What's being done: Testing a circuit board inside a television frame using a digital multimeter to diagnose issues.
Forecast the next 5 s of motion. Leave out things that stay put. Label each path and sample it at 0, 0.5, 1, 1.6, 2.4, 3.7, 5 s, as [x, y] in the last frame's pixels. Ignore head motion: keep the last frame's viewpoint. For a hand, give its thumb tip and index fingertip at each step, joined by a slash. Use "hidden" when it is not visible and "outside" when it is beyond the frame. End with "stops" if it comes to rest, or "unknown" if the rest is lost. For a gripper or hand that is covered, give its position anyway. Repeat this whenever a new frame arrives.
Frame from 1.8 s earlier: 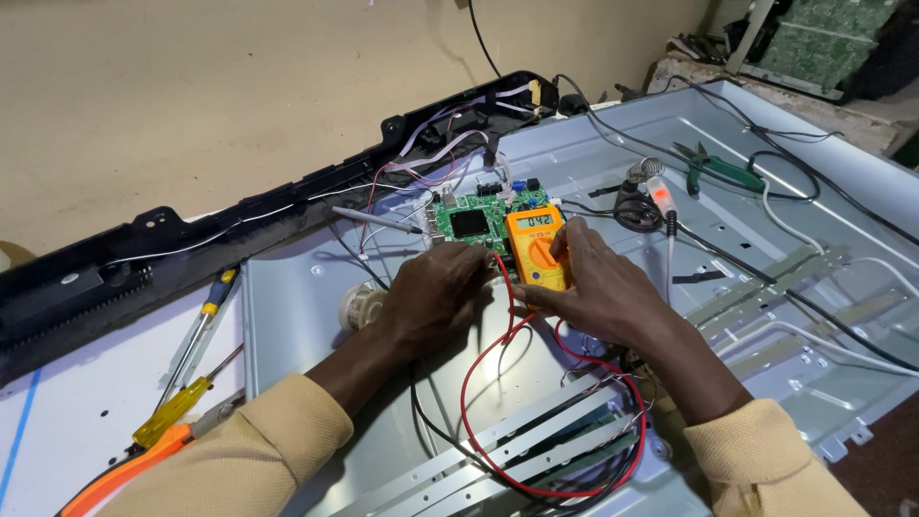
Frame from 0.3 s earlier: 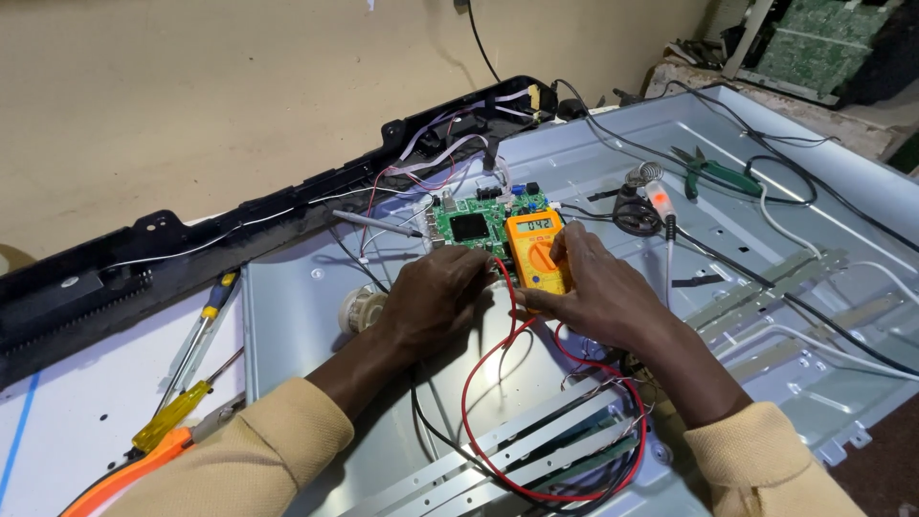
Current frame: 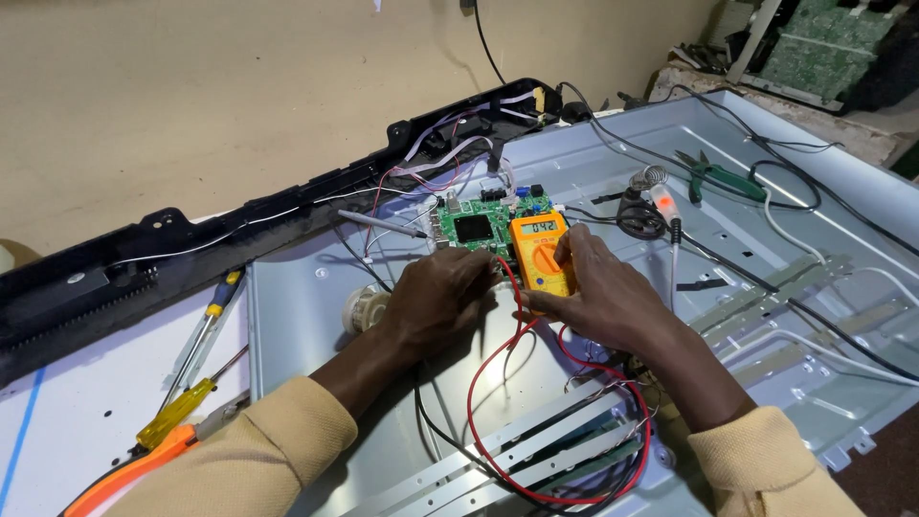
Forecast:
red multimeter test probe: [503, 264] [491, 252] [471, 243] [474, 247] [464, 243] [447, 239] [458, 240]
left hand: [489, 293]/[492, 275] [486, 282]/[489, 274] [488, 270]/[489, 264] [484, 278]/[488, 264] [492, 263]/[489, 266] stops

